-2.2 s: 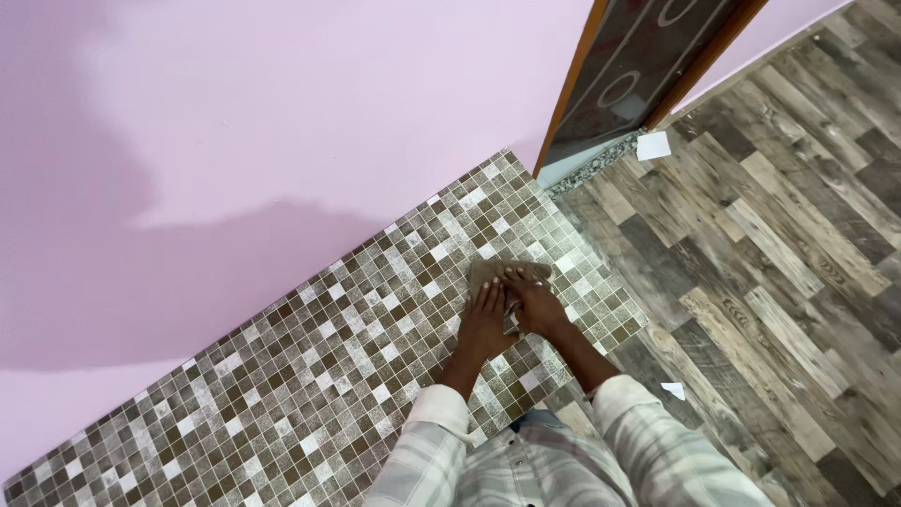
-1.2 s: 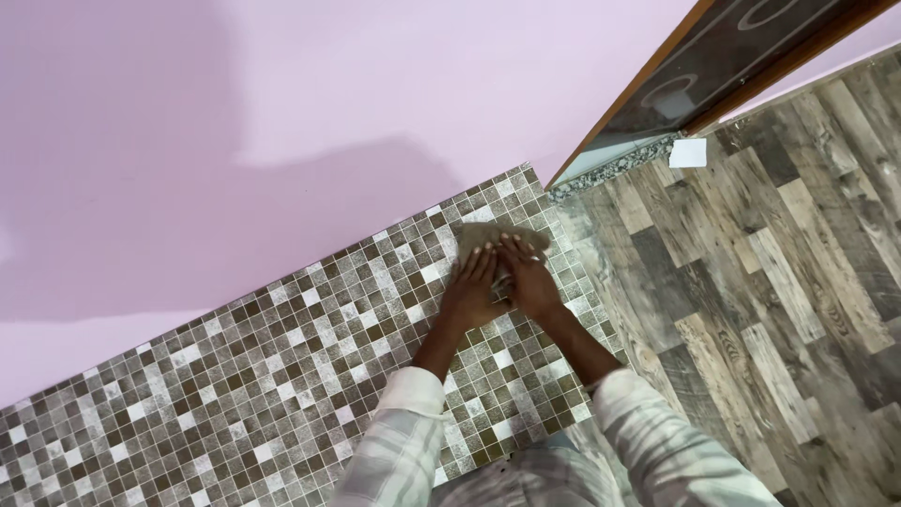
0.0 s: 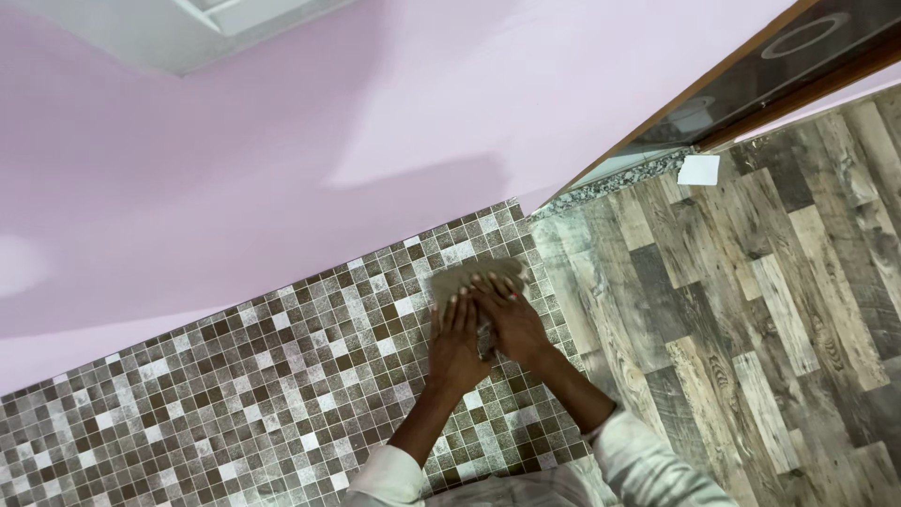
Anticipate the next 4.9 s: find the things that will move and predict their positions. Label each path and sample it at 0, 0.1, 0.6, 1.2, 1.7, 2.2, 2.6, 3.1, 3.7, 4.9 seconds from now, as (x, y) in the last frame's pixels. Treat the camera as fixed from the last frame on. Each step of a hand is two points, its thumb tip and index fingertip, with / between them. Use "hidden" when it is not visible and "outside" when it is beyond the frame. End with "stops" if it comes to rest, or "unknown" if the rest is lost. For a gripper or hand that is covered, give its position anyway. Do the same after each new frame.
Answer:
brown cleaning cloth: (474, 279) (458, 257) (555, 314) (475, 334) (442, 461) (531, 387) (505, 454) (364, 472) (389, 435) (247, 478)
left hand: (497, 348)/(474, 294) (490, 324)/(456, 274) (543, 375)/(550, 320) (476, 400)/(467, 342) outside/(430, 474) (510, 437)/(522, 386) (478, 504)/(497, 456) outside/(366, 484) (411, 497)/(396, 438) outside/(262, 483)
right hand: (491, 333)/(473, 290) (476, 290)/(453, 262) (565, 367)/(557, 320) (482, 377)/(475, 342) (451, 494)/(446, 468) (527, 423)/(528, 398) (501, 487)/(505, 457) (390, 492)/(372, 476) (407, 452)/(395, 435) (277, 506)/(248, 494)

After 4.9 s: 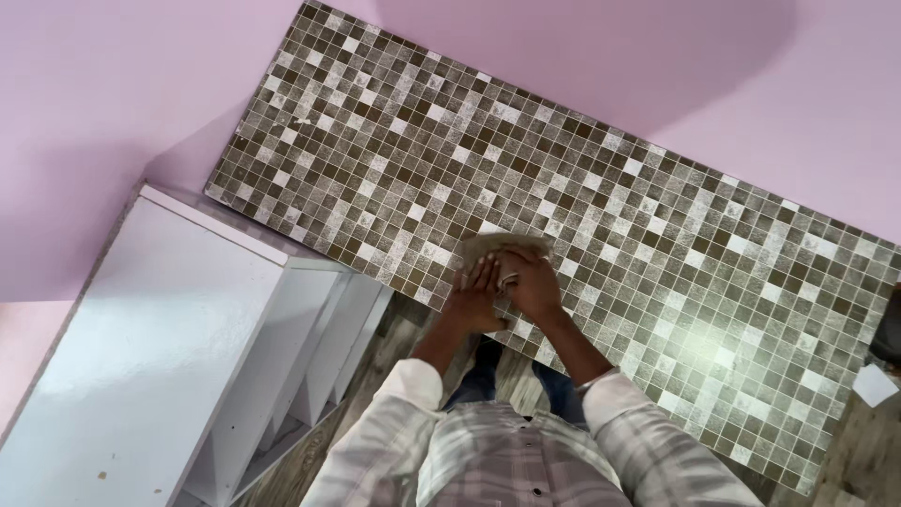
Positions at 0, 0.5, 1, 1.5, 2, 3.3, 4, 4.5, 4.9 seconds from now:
brown cleaning cloth: (503, 251) (561, 330) (676, 323) (480, 304) (505, 222) (572, 207) (713, 270) (833, 260) (784, 262)
left hand: (506, 328)/(495, 265) (570, 405)/(557, 340) (650, 375)/(676, 329) (473, 344)/(481, 313) (495, 258)/(505, 236) (558, 256)/(567, 210) (681, 330)/(692, 282) (794, 316)/(818, 263) (764, 332)/(772, 275)
right hand: (508, 290)/(500, 261) (569, 357)/(564, 329) (681, 352)/(691, 328) (491, 330)/(490, 293) (498, 253)/(511, 223) (566, 253)/(570, 213) (690, 302)/(713, 272) (814, 293)/(822, 263) (771, 294)/(770, 269)

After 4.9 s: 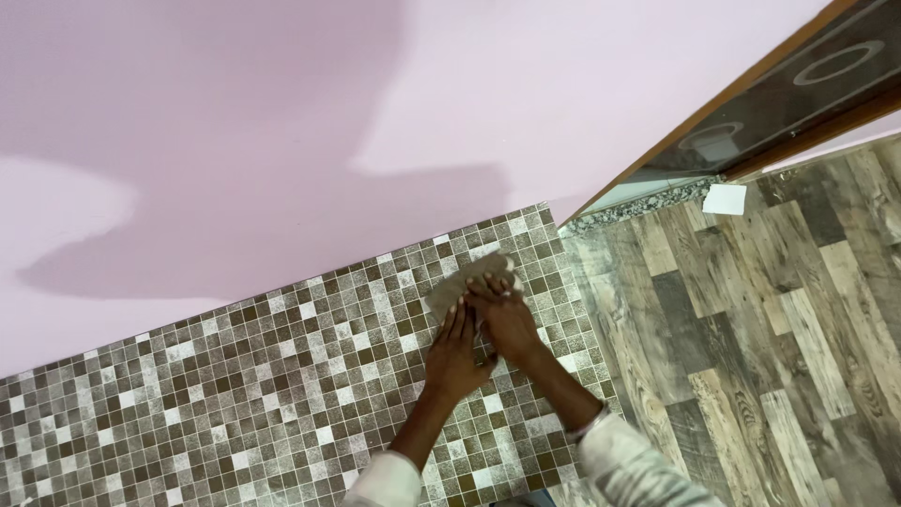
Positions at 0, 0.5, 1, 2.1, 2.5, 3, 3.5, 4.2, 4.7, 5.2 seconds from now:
brown cleaning cloth: (470, 283) (573, 334) (481, 465) outside outside outside (806, 487) (828, 475) (728, 447) (660, 411)
left hand: (496, 356)/(467, 304) (558, 406)/(562, 343) outside/(468, 480) outside outside outside (802, 500)/(801, 485) (826, 506)/(808, 469) (743, 471)/(726, 442) (684, 423)/(666, 404)
right hand: (486, 311)/(468, 295) (570, 372)/(568, 334) (479, 491)/(483, 461) outside outside outside (832, 498)/(815, 483) (859, 469)/(828, 466) (762, 427)/(732, 429) (685, 384)/(652, 390)

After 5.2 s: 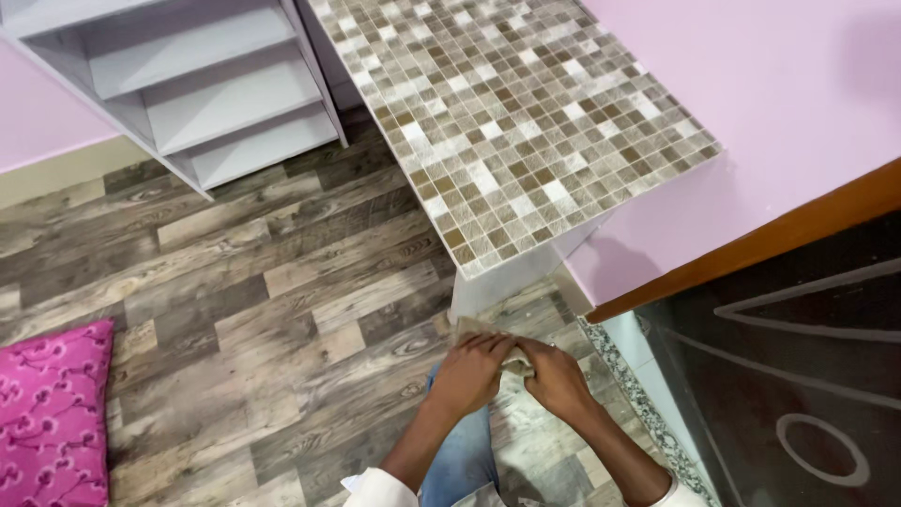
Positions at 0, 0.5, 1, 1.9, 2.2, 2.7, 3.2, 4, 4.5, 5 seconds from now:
brown cleaning cloth: (498, 346) (518, 319) (494, 274) (516, 265) (567, 247) (580, 241) (542, 257) (582, 243) stops
left hand: (494, 370)/(513, 343) (510, 349)/(519, 314) (483, 306)/(488, 277) (501, 281)/(509, 255) (545, 262)/(559, 237) (563, 246)/(575, 224) (529, 279)/(540, 254) (563, 257)/(574, 228) (577, 264)/(589, 240) (580, 258)/(589, 237)
right hand: (534, 374)/(516, 340) (542, 335)/(531, 306) (505, 294)/(496, 270) (513, 275)/(515, 250) (558, 242)/(570, 222) (573, 231)/(577, 216) (547, 276)/(547, 251) (563, 251)/(581, 220) (583, 263)/(591, 230) (582, 252)/(592, 230)

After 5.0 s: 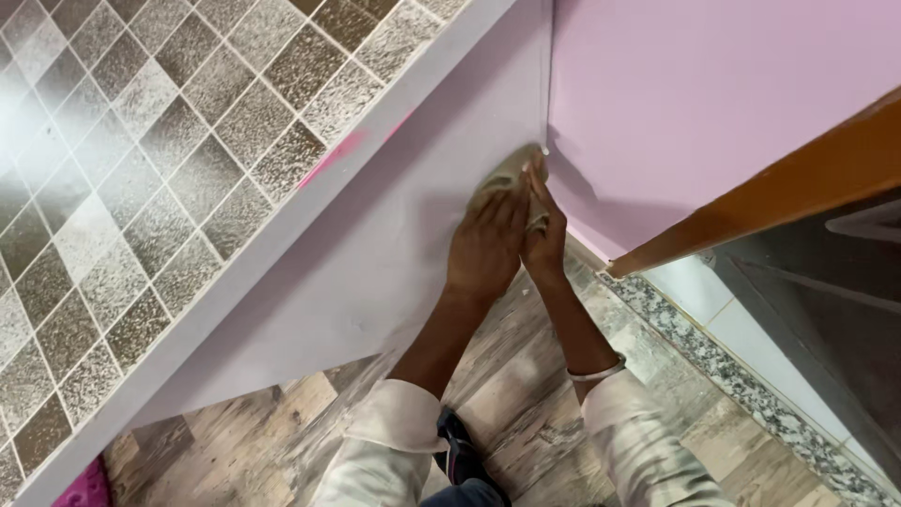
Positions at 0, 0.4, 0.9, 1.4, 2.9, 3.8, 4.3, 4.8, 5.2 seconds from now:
brown cleaning cloth: (511, 184) (471, 241) (480, 256) (457, 244) (412, 332) (405, 351) (264, 473) outside outside
left hand: (516, 228)/(520, 185) (461, 285)/(467, 239) (482, 295)/(487, 265) (459, 282)/(457, 245) (410, 367)/(411, 334) (407, 382)/(412, 356) (235, 505)/(235, 472) outside outside
right hand: (528, 208)/(531, 165) (476, 253)/(478, 216) (503, 270)/(498, 256) (463, 255)/(467, 224) (417, 346)/(423, 316) (422, 355)/(407, 353) (287, 469)/(276, 452) outside outside

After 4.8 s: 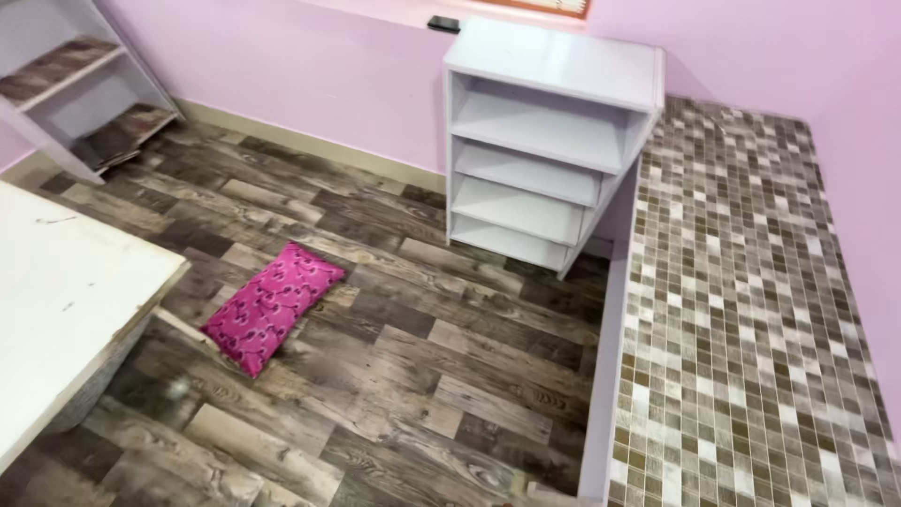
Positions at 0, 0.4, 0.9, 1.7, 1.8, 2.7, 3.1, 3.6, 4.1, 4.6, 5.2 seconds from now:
brown cleaning cloth: (499, 500) outside outside (339, 305) (349, 289) (307, 123) (258, 47) (200, 2) (125, 2) outside outside
left hand: (473, 496)/(475, 484) outside outside (315, 312)/(313, 299) (320, 302)/(319, 289) (292, 128)/(291, 121) (242, 60)/(246, 52) (193, 11)/(192, 10) (120, 9)/(118, 7) outside outside
right hand: (486, 498)/(479, 494) outside/(508, 506) outside/(471, 496) (356, 315)/(340, 306) (362, 297)/(347, 290) (312, 129)/(307, 129) (267, 49)/(255, 48) (208, 1)/(199, 4) outside/(121, 3) outside outside

